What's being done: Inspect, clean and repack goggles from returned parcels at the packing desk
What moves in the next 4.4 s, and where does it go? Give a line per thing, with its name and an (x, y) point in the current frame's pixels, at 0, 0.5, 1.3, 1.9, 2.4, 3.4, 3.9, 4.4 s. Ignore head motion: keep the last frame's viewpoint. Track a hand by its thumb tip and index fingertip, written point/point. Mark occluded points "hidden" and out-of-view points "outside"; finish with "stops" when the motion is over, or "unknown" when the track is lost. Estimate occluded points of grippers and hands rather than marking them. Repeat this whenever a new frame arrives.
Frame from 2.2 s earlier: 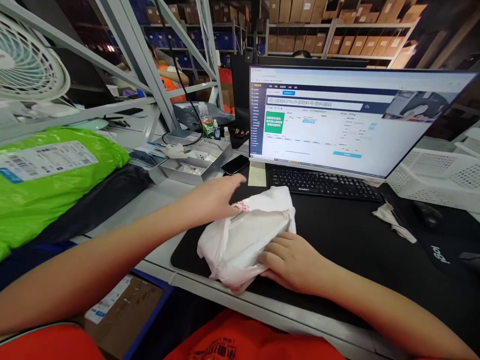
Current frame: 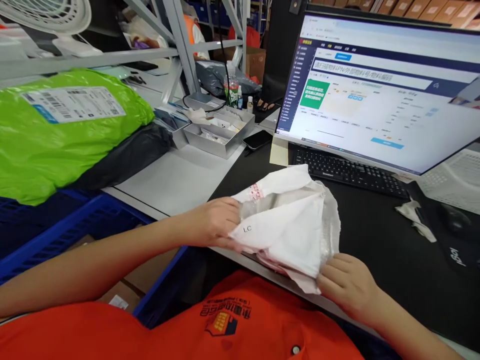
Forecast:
white plastic mailer bag: (289, 225) (282, 222) (282, 240) (340, 221) (351, 249) (343, 236) (353, 240) (276, 203)
left hand: (246, 244)/(223, 238) (284, 198)/(259, 199) (259, 200)/(238, 206) (323, 199)/(351, 161) (290, 259)/(306, 270) (317, 208)/(313, 196) (328, 192)/(310, 199) (286, 215)/(299, 218)
right hand: (319, 277)/(327, 289) (335, 197)/(334, 186) (343, 198)/(333, 202) (384, 176)/(369, 195) (403, 278)/(371, 272) (423, 226)/(400, 236) (398, 232)/(396, 231) (441, 216)/(444, 217)

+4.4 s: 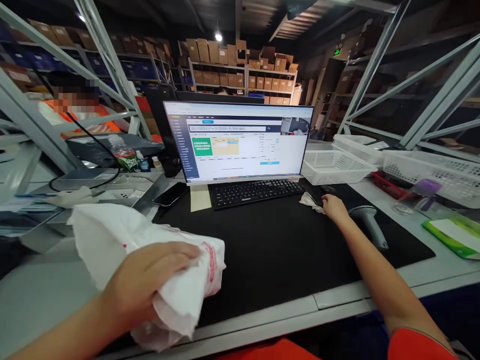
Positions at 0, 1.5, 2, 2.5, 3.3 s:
white plastic mailer bag: (161, 270) hidden (142, 282) (151, 265) (147, 256)
slim black utility knife: hidden (191, 268) (283, 217) (291, 212) (306, 202)
right hand: (315, 199)/(318, 198) (247, 257)/(217, 255) (298, 225)/(289, 212) (306, 191)/(307, 196) (209, 240)/(191, 241)

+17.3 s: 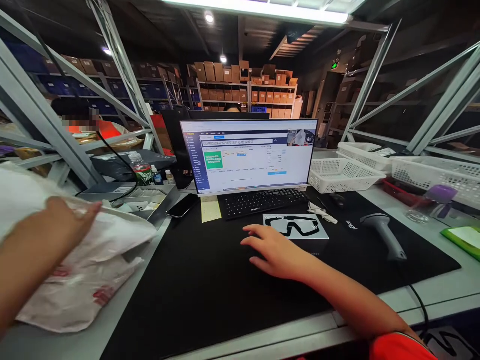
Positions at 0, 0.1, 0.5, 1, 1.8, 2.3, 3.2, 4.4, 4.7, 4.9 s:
box sleeve with goggles picture: (297, 233) (297, 233) (288, 232) (262, 266) (240, 241) (246, 243) (253, 234) (221, 236) (183, 227) (192, 240)
silver inner box tray: hidden hidden hidden (285, 274) hidden hidden (290, 221) (285, 227) (280, 226) (280, 230)
right hand: (254, 261)/(242, 244) (275, 255)/(263, 233) (311, 243)/(296, 210) unknown

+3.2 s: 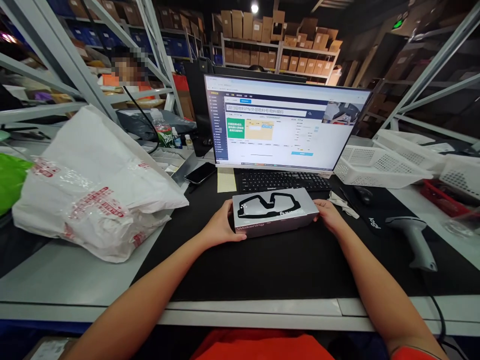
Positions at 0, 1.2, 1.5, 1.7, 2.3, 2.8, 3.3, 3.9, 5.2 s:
box sleeve with goggles picture: (270, 212) (238, 208) (202, 192) (212, 207) (193, 204) (196, 200) (197, 202) (188, 208) (188, 208)
silver inner box tray: (311, 206) (300, 211) (295, 209) (294, 213) (300, 208) (298, 211) (296, 230) (282, 276) (283, 233)
black goggles case: hidden hidden hidden hidden hidden hidden hidden (291, 213) (317, 198)
left hand: (247, 236)/(240, 201) (213, 227)/(213, 189) (181, 214)/(179, 177) (189, 220)/(175, 170) (216, 216)/(197, 183) (211, 210)/(199, 188) (209, 210)/(184, 182) (235, 245)/(216, 202) (259, 252)/(250, 251)
right hand: (307, 206)/(312, 213) (312, 210)/(316, 218) (315, 212)/(315, 217) (313, 214)/(311, 215) (316, 210)/(312, 196) (311, 219)/(312, 189) (313, 246)/(322, 208) (318, 319)/(308, 316) (323, 208)/(327, 195)

